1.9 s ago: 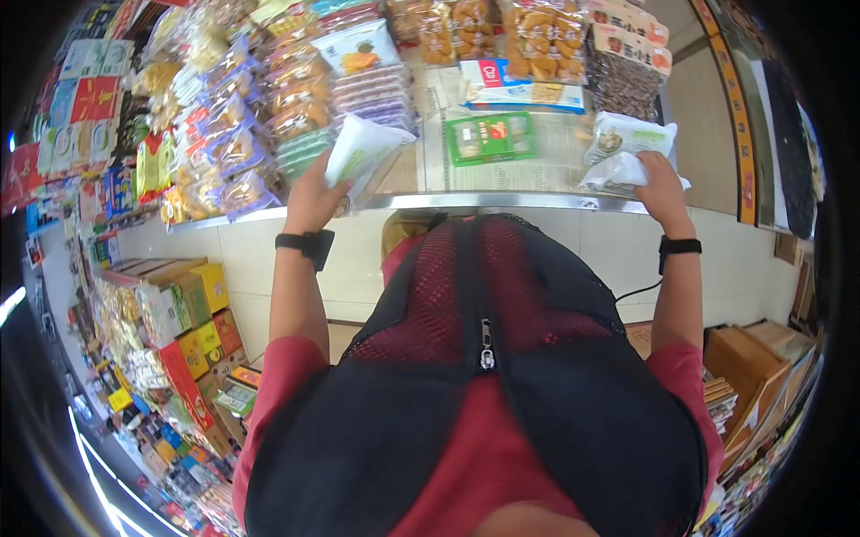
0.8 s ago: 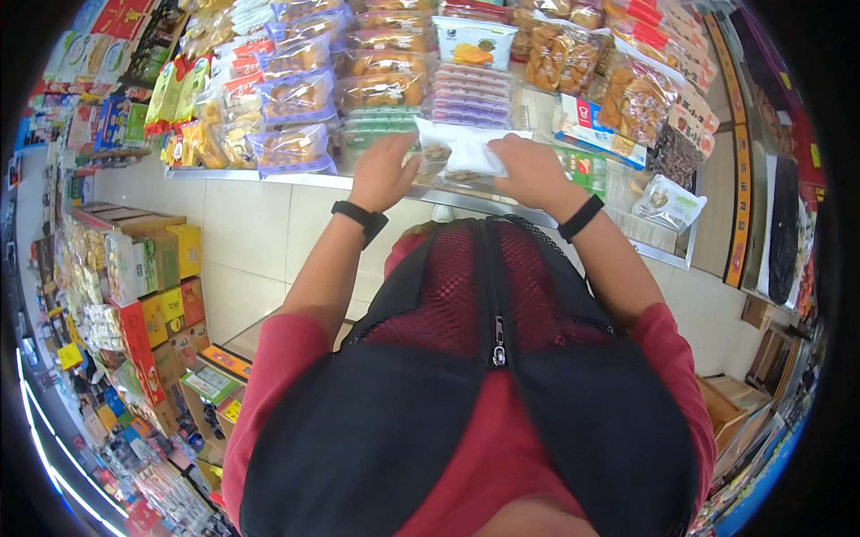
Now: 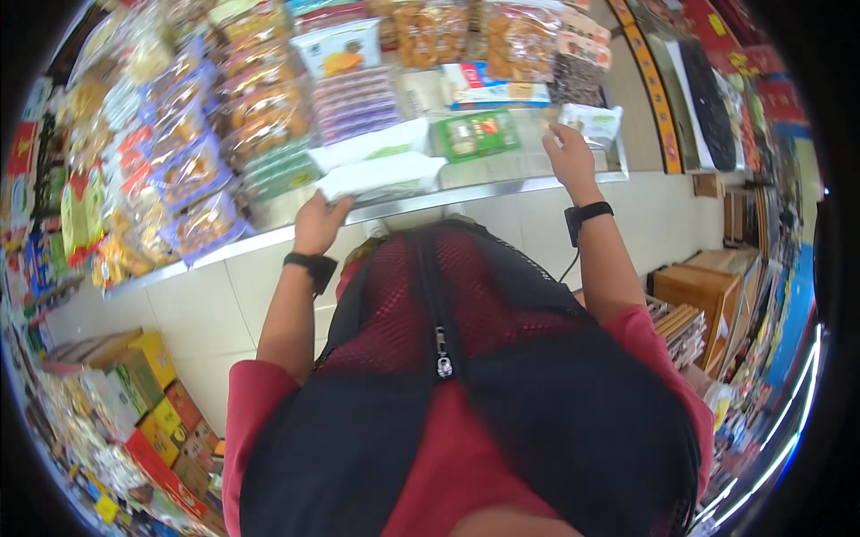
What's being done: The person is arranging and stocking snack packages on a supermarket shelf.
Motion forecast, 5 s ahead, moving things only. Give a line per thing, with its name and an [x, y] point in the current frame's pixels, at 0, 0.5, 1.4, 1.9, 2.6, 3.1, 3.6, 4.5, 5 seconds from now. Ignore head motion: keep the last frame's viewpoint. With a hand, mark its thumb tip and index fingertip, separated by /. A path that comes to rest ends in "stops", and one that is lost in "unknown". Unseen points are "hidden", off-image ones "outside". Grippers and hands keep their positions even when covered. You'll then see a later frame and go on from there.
white mung bean cake bag: [380, 179] [415, 194] stops
white mung bean cake bag: [591, 125] [590, 145] [581, 162] [588, 177] [589, 172] [591, 175] [615, 139] stops
left hand: [341, 206]/[329, 194] [353, 238]/[312, 223] [497, 201]/[487, 180] [471, 224]/[464, 207] [400, 197]/[392, 166] [435, 201]/[420, 162] [560, 168]/[549, 137] [628, 142]/[617, 122] [622, 133]/[610, 120]
right hand: [548, 138]/[553, 124] [611, 147]/[613, 123] [602, 162]/[596, 146] [607, 183]/[597, 157] [600, 186]/[594, 152] [606, 183]/[599, 158] [633, 151]/[627, 135] [648, 148]/[629, 132] [642, 151]/[627, 136]

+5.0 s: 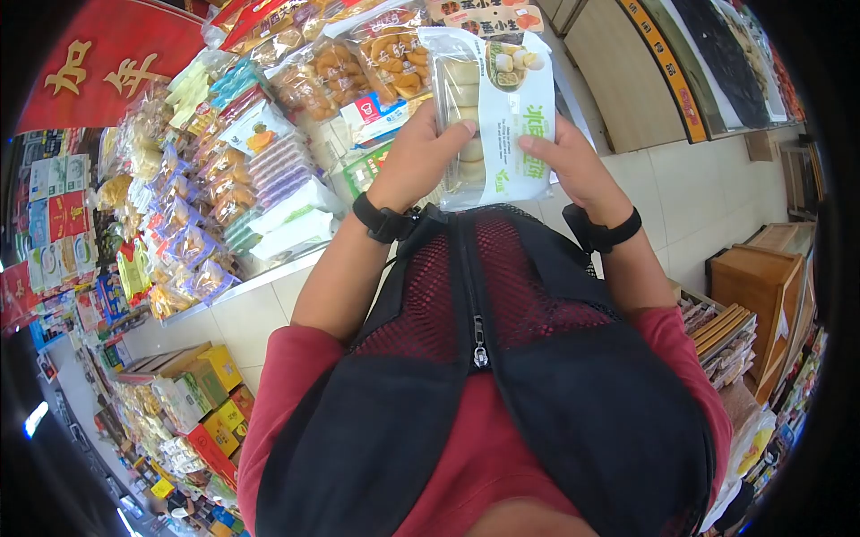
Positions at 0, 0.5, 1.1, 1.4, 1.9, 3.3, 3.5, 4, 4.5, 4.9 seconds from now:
white mung bean cake bag: [296, 236] [296, 236] [296, 236] [296, 236] [308, 233] [533, 100] [543, 104] [528, 111] [536, 102] [522, 106]
white mung bean cake bag: [490, 118] [493, 118] [528, 106] [507, 126] [514, 149] [519, 148] [518, 151] [525, 147] [544, 140] [532, 145]
left hand: [471, 123]/[469, 106] [470, 124]/[470, 106] [387, 162]/[384, 147] [309, 209]/[287, 194] [305, 245]/[296, 220] [529, 110]/[522, 95] [537, 115]/[531, 99] [475, 118]/[449, 119] [507, 114]/[509, 119] [509, 118]/[503, 124]
right hand: [521, 137]/[507, 118] [523, 140]/[509, 117] [555, 117]/[543, 86] [541, 125]/[516, 100] [540, 147]/[514, 131] [544, 149]/[536, 139] [558, 140]/[551, 126] [571, 138]/[567, 117] [583, 128]/[579, 107] [575, 117]/[578, 95]

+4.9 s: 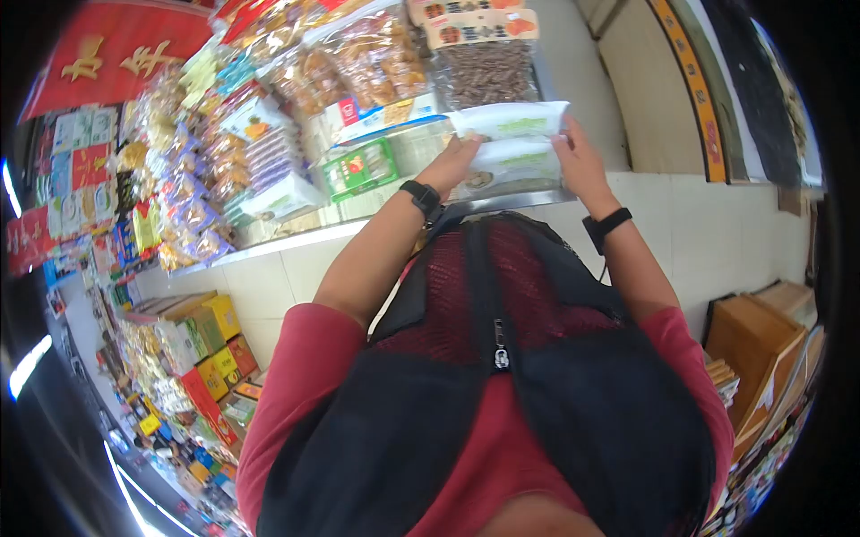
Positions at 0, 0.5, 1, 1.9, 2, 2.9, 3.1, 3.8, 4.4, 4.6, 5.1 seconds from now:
white mung bean cake bag: [284, 200] [293, 188] [305, 200] [496, 106] [522, 112] [523, 111] [518, 110] [518, 111] [520, 116] stops
white mung bean cake bag: [508, 122] [529, 130] stops
bright green snack tray: [359, 169] [359, 169] [359, 169] [359, 169] [359, 169] [359, 169] [359, 169] [380, 159] [410, 47] [503, 28] [526, 60]
left hand: [486, 135]/[488, 138] [289, 189]/[279, 164] [293, 211]/[290, 194] [489, 109]/[494, 80] [524, 113]/[525, 87] [479, 103]/[463, 62] [406, 105]/[385, 79] [375, 187]/[368, 138] [418, 72]/[388, 11] [497, 62]/[488, 5] [525, 73]/[517, 33]
right hand: [564, 143]/[576, 118] [586, 126]/[601, 109] [588, 129]/[607, 114] [594, 137]/[599, 121] [594, 138]/[598, 123] [572, 137]/[575, 116] [572, 138]/[572, 118] [568, 140]/[565, 125] stops

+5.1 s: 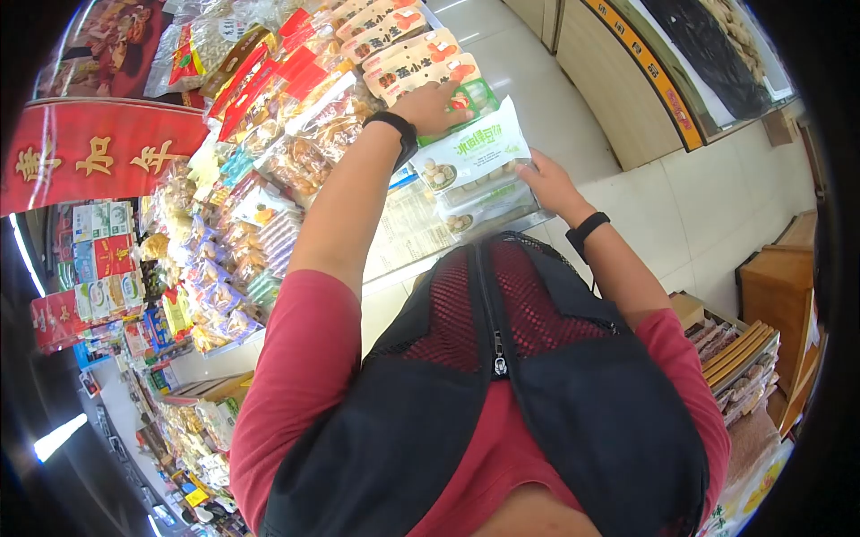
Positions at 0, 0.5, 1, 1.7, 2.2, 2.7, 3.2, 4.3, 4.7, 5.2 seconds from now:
white mung bean cake bag: [473, 158] [466, 157] [469, 159] [468, 159] [467, 158] [459, 164] stops
bright green snack tray: [464, 105] [456, 111] [448, 116] stops
purple yam cake pack: [293, 265] [293, 265] [293, 265] [293, 265] [293, 265] [293, 265] [289, 267] [264, 301] [312, 302] [376, 246]
left hand: [463, 118]/[448, 82] [439, 131]/[432, 100] [414, 156]/[403, 152] [442, 183]/[421, 184] [449, 186]/[437, 177] [435, 201]/[423, 198] [296, 271]/[282, 261] [287, 291]/[289, 283] [329, 260]/[324, 238] [396, 226]/[408, 225]
right hand: [518, 169]/[516, 150] [514, 162]/[512, 149] [522, 154]/[524, 138] [526, 152]/[525, 137] [521, 154]/[516, 139] [548, 144]/[545, 135] [558, 156]/[565, 139] [345, 295]/[353, 271] [377, 279]/[384, 271] [424, 246]/[427, 240]

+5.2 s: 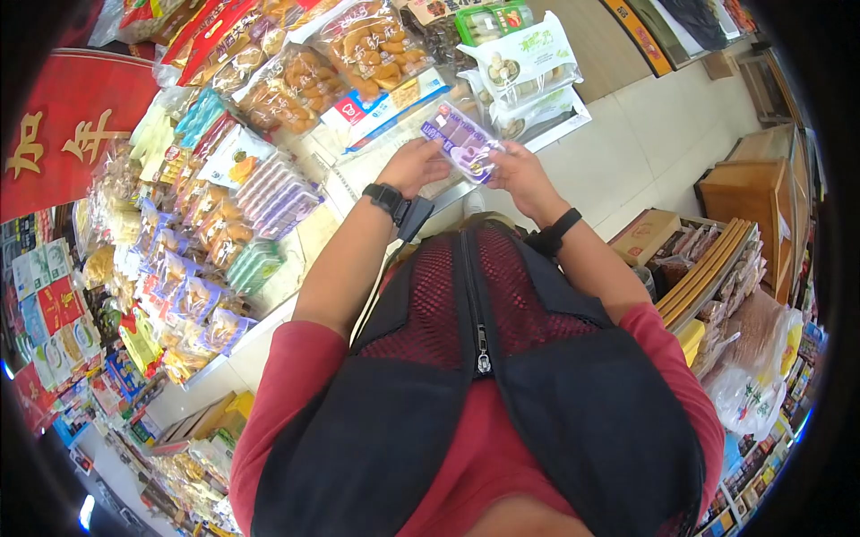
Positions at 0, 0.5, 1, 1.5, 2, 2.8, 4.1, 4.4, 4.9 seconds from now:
purple yam cake pack: [464, 141] [464, 129] [451, 134] [436, 137] [436, 137] [436, 137] hidden hidden hidden
purple yam cake pack: [289, 212] [289, 212] [289, 212] [289, 204] [293, 213] [449, 153] [442, 132] [452, 135] [452, 135]
left hand: [439, 140]/[445, 142] [440, 138]/[430, 129] [437, 143]/[432, 143] [293, 214]/[287, 205] [296, 221]/[297, 218] [415, 150]/[422, 155] [434, 140]/[432, 146] [306, 188]/[299, 178] [283, 220]/[284, 209]
right hand: [489, 151]/[483, 149] [521, 170]/[515, 159] [519, 178]/[512, 168] [484, 198]/[480, 185] [404, 217]/[405, 191] [473, 169]/[471, 172] [480, 194]/[484, 182] [465, 202]/[468, 189] [427, 209]/[430, 195]

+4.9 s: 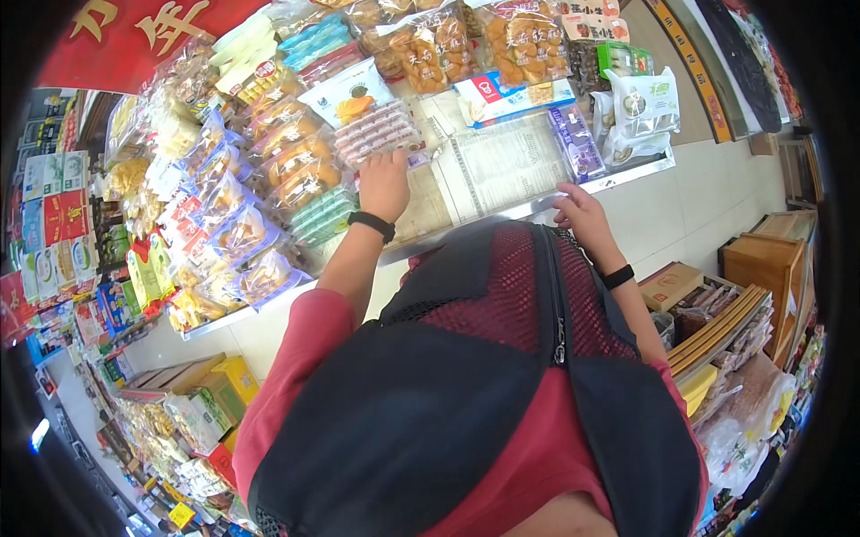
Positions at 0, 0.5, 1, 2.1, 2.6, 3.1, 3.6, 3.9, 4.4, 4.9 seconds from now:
purple yam cake pack: [410, 158] [541, 195] [594, 151] [572, 135] [580, 136] stops
bunch of green yam cake packs: [324, 216] [324, 216] [324, 216] [324, 216] [322, 224] [337, 213] [364, 206] [503, 186] [563, 185] [556, 200]
left hand: [395, 171]/[400, 160] [520, 186]/[532, 178] [537, 175]/[537, 153] [571, 152]/[561, 154] [344, 210]/[333, 188] [342, 224]/[331, 201] [374, 223]/[367, 190] [494, 198]/[504, 159] [529, 169]/[513, 141] [526, 197]/[525, 165]
right hand: [557, 199]/[554, 188] [541, 202]/[540, 180] [608, 170]/[604, 172] [627, 190]/[623, 179] [576, 175]/[569, 164] [547, 180]/[541, 170] [532, 183]/[526, 164] [512, 211]/[512, 143] [597, 183]/[590, 172] [585, 206]/[574, 199]

